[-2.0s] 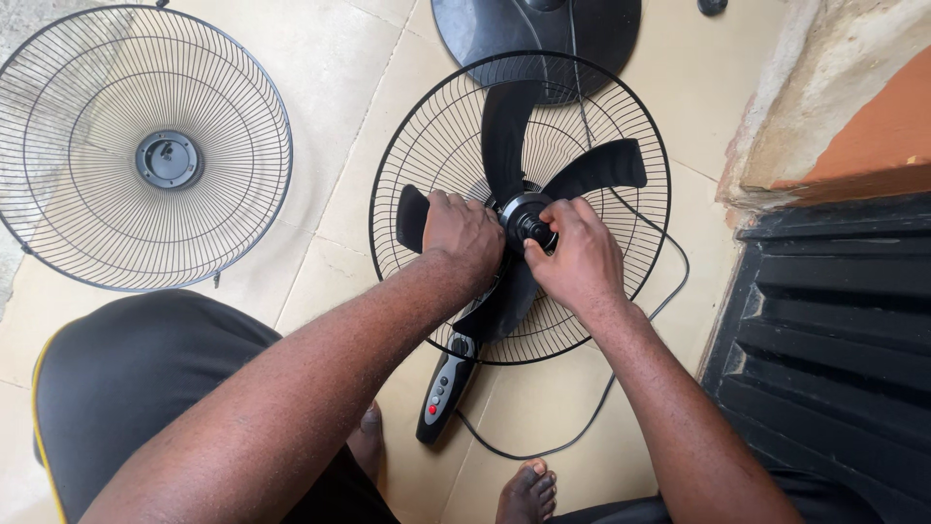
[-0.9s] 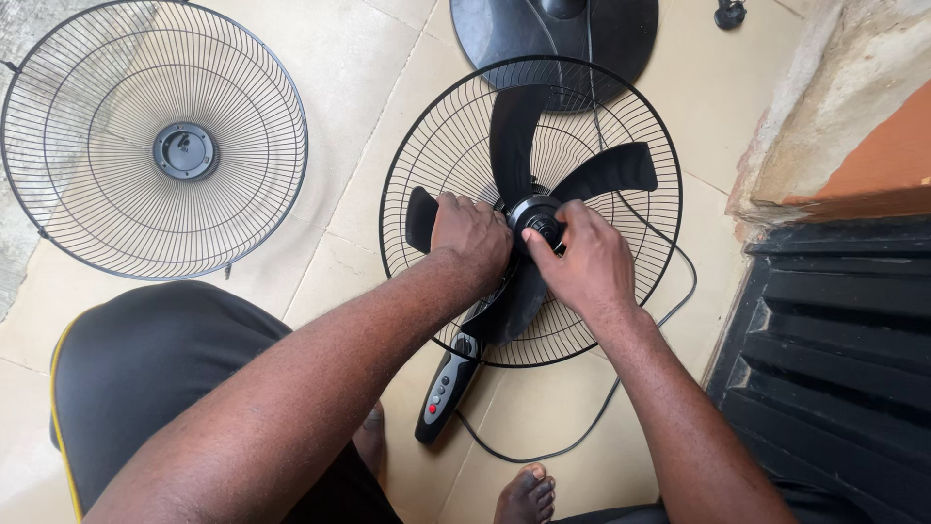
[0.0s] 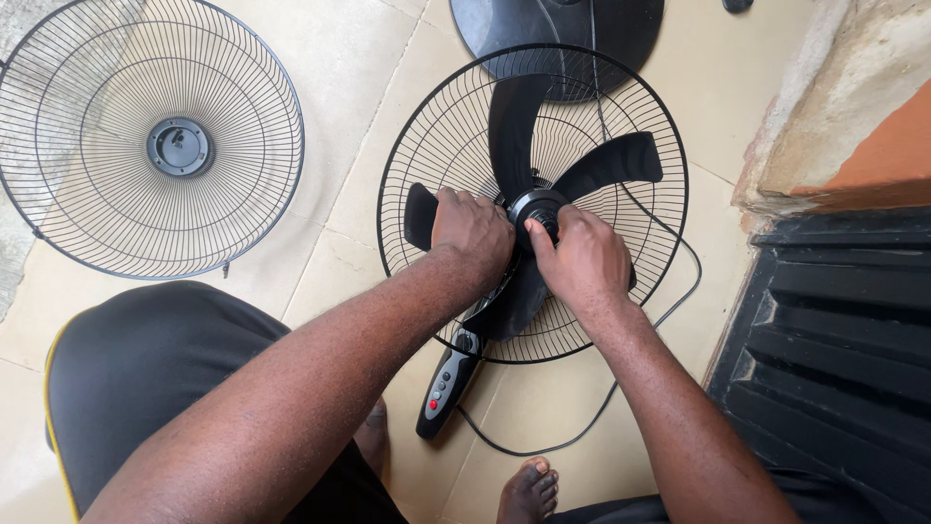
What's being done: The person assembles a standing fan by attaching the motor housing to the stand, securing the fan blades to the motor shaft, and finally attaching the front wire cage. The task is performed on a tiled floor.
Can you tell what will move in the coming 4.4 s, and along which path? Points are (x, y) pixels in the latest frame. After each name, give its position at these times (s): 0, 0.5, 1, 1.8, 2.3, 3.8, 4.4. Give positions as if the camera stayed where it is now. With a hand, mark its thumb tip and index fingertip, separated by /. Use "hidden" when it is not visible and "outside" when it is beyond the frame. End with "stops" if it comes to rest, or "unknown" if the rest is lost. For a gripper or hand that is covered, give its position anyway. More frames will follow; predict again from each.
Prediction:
black blade locking knob: (543, 223) (535, 217) (544, 208) (533, 205) (531, 211) (538, 195) (537, 179)
black five-blade fan propeller: (538, 218) (532, 214) (539, 205) (528, 201) (526, 208) (537, 199) (534, 182)
left hand: (488, 265)/(479, 226) (486, 263)/(476, 226) (493, 267)/(479, 238) (495, 258)/(482, 226) (489, 266)/(479, 225) (520, 241)/(482, 224) (526, 224)/(480, 213)
right hand: (533, 227)/(562, 229) (527, 230)/(552, 214) (529, 204)/(561, 229) (524, 224)/(558, 212) (524, 227)/(556, 212) (595, 344)/(600, 310) (600, 371)/(608, 334)

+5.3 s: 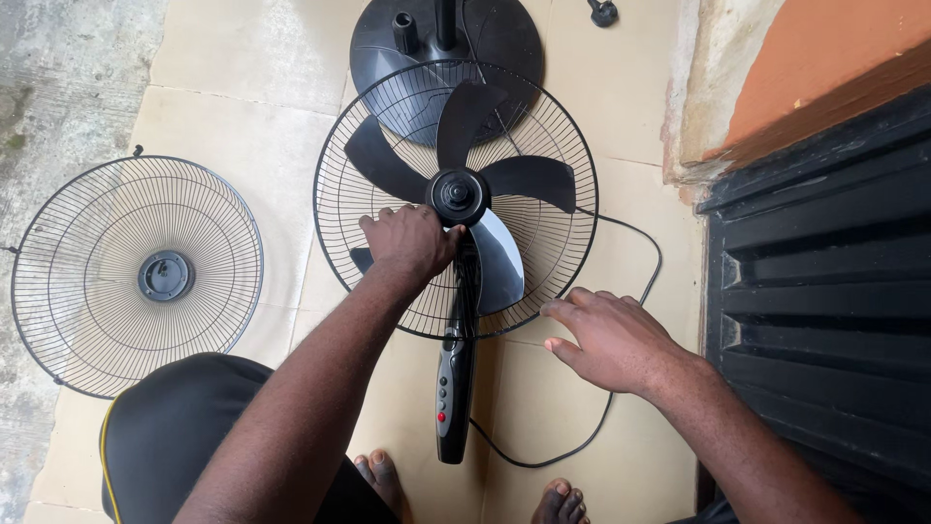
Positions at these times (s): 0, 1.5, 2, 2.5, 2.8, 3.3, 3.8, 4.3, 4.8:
black blade locking knob: (458, 194) (475, 208) (471, 216) (476, 234) (475, 252) (482, 252) (495, 248) (481, 243) (446, 233)
black five-blade fan propeller: (458, 196) (475, 209) (473, 217) (477, 234) (476, 252) (482, 252) (494, 247) (480, 243) (446, 233)
fan motor housing with rear cage and control panel: (455, 204) (476, 221) (471, 226) (475, 235) (474, 243) (482, 245) (491, 241) (476, 235) (452, 227)
left hand: (462, 230)/(421, 236) (482, 237)/(435, 242) (482, 246)/(435, 250) (480, 262)/(439, 241) (464, 282)/(439, 243) (453, 264)/(429, 235) (470, 344)/(463, 318) (469, 366)/(472, 342) (404, 320)/(399, 305)
right hand: (550, 342)/(553, 312) (539, 305)/(530, 303) (583, 294)/(553, 297) (586, 294)/(568, 296) (588, 298)/(566, 300) (622, 279)/(634, 279) (641, 239)/(655, 236) (634, 239)/(648, 234) (506, 210)/(512, 206)

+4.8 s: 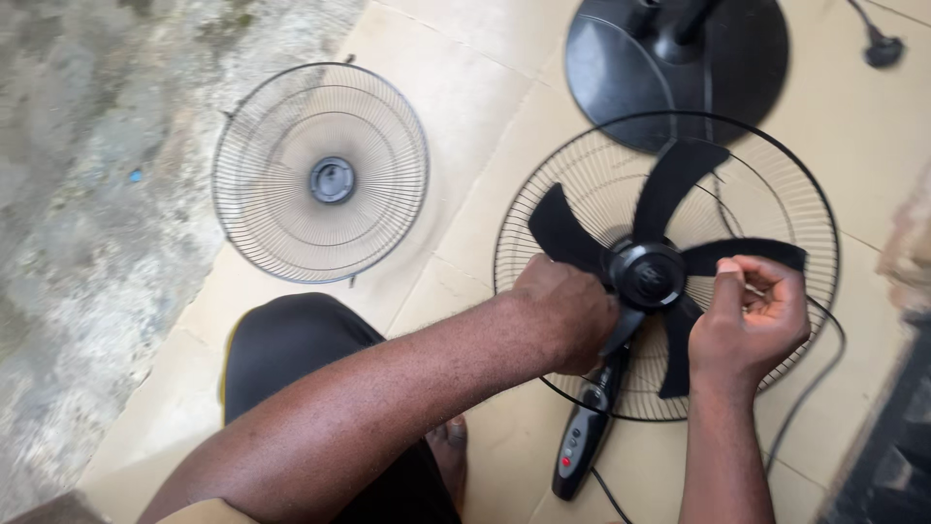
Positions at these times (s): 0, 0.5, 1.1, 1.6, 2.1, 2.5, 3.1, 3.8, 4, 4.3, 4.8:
front wire cage with logo badge: (332, 179) (332, 179) (332, 179) (332, 179) (332, 179) (332, 179) (315, 180) (245, 1) outside (562, 155) (752, 275)
small black clip with screw: (330, 172) hidden hidden (415, 230) (442, 248) (461, 261) stops
left hand: (587, 348)/(579, 327) (278, 143)/(277, 140) (320, 177)/(314, 177) (417, 218)/(415, 216) (451, 254)/(455, 248) (384, 255)/(373, 222) (366, 243)/(367, 235) (92, 63)/(114, 57) (56, 94)/(75, 103) (145, 144)/(181, 160) (526, 141)/(555, 131)
right hand: (727, 266)/(736, 264) (519, 279)/(525, 272) (520, 337)/(522, 330) (513, 333)/(514, 325) (527, 342)/(527, 335) (545, 342)/(548, 342) (563, 355)/(565, 350) (593, 312)/(594, 301) (658, 297)/(659, 279) (887, 285)/(869, 233) outside

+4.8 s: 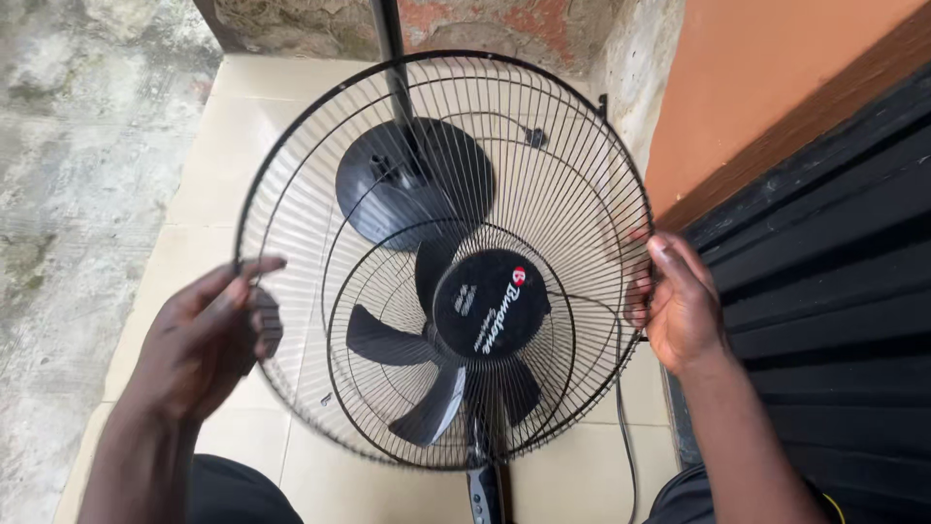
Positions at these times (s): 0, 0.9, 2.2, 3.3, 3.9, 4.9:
front wire cage with logo badge: (489, 304) (472, 344) (458, 316) (462, 326) (463, 322) (459, 311)
left hand: (234, 290)/(268, 273) (304, 235)/(331, 233) (302, 301)/(313, 287) (327, 316)/(319, 295) (329, 310)/(316, 283) (356, 309)/(328, 286)
right hand: (660, 239)/(635, 238) (638, 282)/(627, 299) (574, 322)/(570, 331) (568, 333)/(571, 343) (569, 331)/(574, 341) (585, 310)/(589, 315)

